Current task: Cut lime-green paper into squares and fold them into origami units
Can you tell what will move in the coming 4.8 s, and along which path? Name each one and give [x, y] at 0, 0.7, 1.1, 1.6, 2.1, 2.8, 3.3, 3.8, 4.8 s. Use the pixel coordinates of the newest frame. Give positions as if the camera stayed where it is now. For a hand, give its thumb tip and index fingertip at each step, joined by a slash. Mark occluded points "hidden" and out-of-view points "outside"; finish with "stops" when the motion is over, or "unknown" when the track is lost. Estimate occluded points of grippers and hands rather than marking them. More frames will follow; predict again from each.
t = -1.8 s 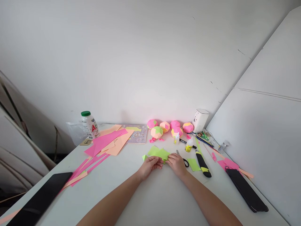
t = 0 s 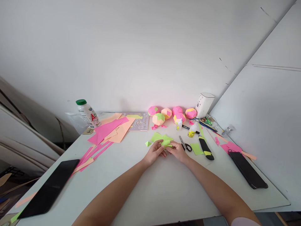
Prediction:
lime-green paper square: [166, 143] [167, 150] [167, 150] [166, 150] [164, 148] [167, 145] stops
left hand: [165, 145]/[164, 140] [166, 146]/[162, 150] [167, 148]/[163, 149] [167, 147]/[164, 150] [165, 144]/[163, 147] [167, 147]/[166, 149] stops
right hand: [166, 148]/[165, 149] [168, 147]/[167, 141] [167, 147]/[167, 148] [166, 148]/[166, 149] [166, 153]/[164, 143] [166, 148]/[166, 148] stops

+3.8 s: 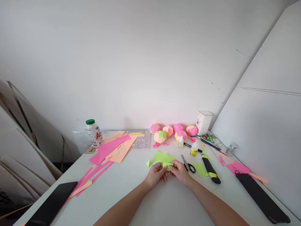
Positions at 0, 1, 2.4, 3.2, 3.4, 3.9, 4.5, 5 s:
right hand: [168, 166]/[169, 168] [168, 167]/[169, 168] [168, 166]/[169, 169] [168, 169]/[169, 171] [167, 171]/[168, 172] [170, 172]/[170, 172] [170, 169]/[171, 169] [170, 169]/[171, 169]

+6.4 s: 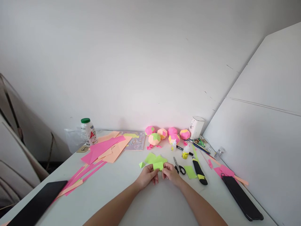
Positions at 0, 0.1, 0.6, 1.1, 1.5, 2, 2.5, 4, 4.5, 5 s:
left hand: [161, 169]/[158, 171] [161, 168]/[158, 171] [162, 169]/[156, 172] [162, 168]/[155, 172] [161, 166]/[155, 173] [161, 165]/[156, 172] [160, 166]/[158, 169] [161, 166]/[156, 171] [159, 170]/[157, 171] [157, 163]/[156, 168]
right hand: [163, 171]/[163, 171] [162, 170]/[163, 171] [160, 166]/[162, 170] [160, 166]/[162, 171] [161, 164]/[164, 171] [161, 164]/[162, 172] [160, 166]/[162, 171] [160, 168]/[160, 171] [161, 167]/[162, 171] [162, 165]/[164, 170]

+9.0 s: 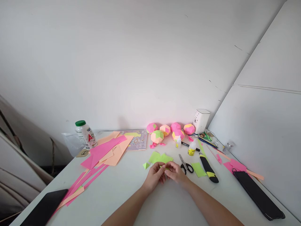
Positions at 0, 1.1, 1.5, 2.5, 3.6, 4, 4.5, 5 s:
right hand: [165, 171]/[164, 168] [164, 169]/[163, 168] [164, 172]/[161, 166] [164, 171]/[161, 167] [167, 168]/[169, 163] [164, 172]/[163, 169] [165, 168]/[166, 173] [165, 168]/[167, 173]

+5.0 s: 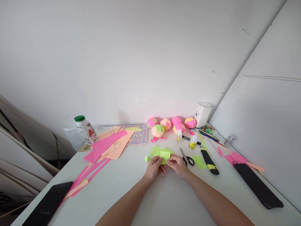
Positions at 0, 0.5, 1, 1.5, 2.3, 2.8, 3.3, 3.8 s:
right hand: [166, 161]/[168, 166] [168, 158]/[170, 162] [168, 157]/[171, 161] [169, 157]/[171, 158] [168, 158]/[169, 162] stops

